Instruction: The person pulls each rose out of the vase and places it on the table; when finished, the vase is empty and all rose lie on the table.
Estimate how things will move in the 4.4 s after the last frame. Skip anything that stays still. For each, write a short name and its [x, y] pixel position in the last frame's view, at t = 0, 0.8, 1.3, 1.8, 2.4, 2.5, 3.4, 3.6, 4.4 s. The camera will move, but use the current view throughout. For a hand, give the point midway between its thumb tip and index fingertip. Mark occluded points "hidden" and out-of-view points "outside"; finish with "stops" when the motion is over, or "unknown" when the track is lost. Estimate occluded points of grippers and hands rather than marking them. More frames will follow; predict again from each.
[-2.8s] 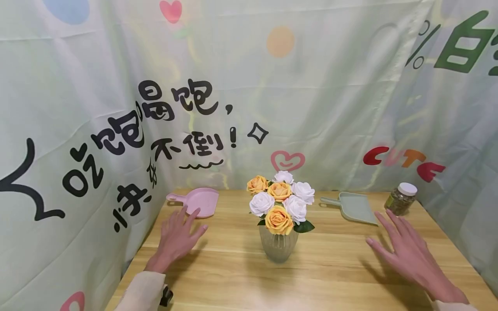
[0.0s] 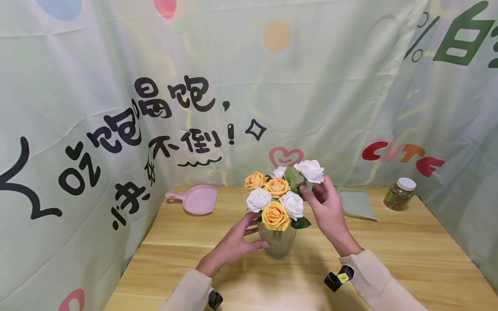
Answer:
white rose: [310, 172] [313, 155] [327, 140] [399, 114] [423, 160] [421, 173] [421, 220] [418, 222] [407, 219]
right hand: [308, 182] [305, 183] [316, 169] [375, 148] [423, 191] [426, 203] [436, 242] [433, 244] [440, 226]

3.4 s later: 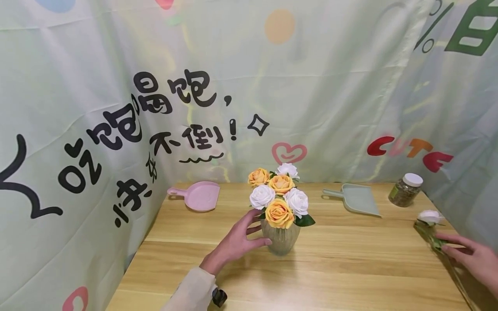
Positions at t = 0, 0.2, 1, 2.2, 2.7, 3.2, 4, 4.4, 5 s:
white rose: [430, 218] [426, 219] [413, 217] stops
white rose: [296, 201] [296, 201] [296, 201] [296, 201] [288, 206] [280, 207] [298, 183] [300, 179] [316, 168]
right hand: [443, 239] [440, 241] [447, 223] [310, 209] [297, 221] [287, 223] [297, 204] [296, 199] [305, 187]

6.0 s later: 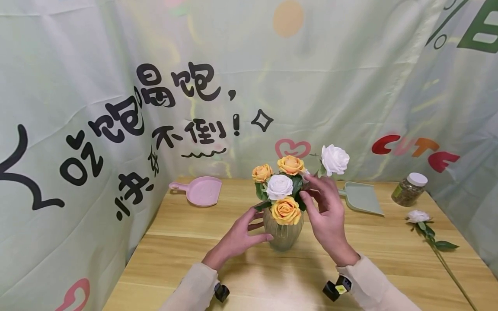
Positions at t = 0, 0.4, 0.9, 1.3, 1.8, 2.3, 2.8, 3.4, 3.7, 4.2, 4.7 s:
white rose: [334, 161] [343, 155] [382, 133] [468, 105] [425, 147] [400, 201] [393, 225] [391, 229] stops
right hand: [308, 187] [317, 182] [339, 162] [389, 145] [410, 189] [410, 237] [403, 256] [404, 254] [407, 232] [352, 203] [308, 202]

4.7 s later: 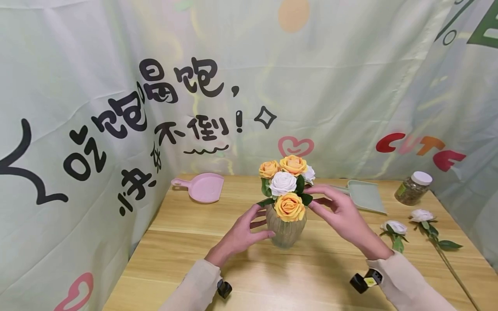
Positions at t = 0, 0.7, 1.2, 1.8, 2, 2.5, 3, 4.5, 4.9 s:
white rose: [309, 175] [293, 170] [304, 175] [318, 160] [324, 159] [320, 153] [337, 148] [371, 127] [432, 103]
right hand: [311, 199] [299, 195] [299, 193] [310, 178] [313, 179] [309, 178] [315, 171] [334, 157] [378, 141]

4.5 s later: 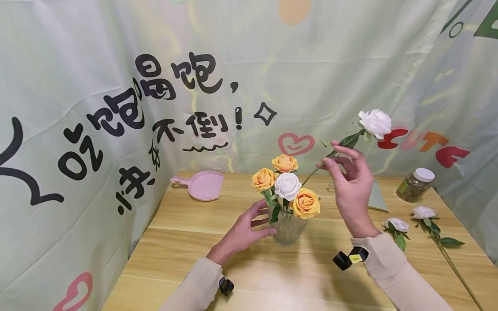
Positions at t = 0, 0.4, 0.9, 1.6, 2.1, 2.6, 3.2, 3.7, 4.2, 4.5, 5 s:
white rose: [375, 124] [440, 99] [381, 151] [353, 209] [356, 214] stops
orange rose: [305, 204] [305, 204] [305, 204] [305, 204] [305, 204] [305, 204] [305, 204] [299, 201] [300, 195] [294, 204] [298, 186]
right hand: [336, 154] [381, 138] [374, 188] [359, 238] [361, 244] [363, 227] [322, 214] [302, 209] [306, 198] [307, 208] [301, 197]

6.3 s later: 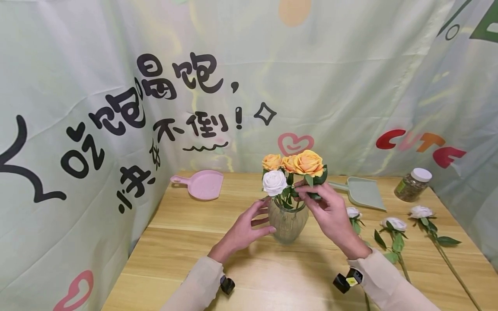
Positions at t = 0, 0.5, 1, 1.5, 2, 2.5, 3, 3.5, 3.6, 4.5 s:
orange rose: [308, 164] [324, 151] [335, 136] [408, 108] [363, 147] [326, 193] [318, 210] stops
right hand: [304, 195] [310, 184] [318, 176] [366, 150] [358, 183] [333, 223] [325, 240] [325, 234] [327, 231] [330, 215]

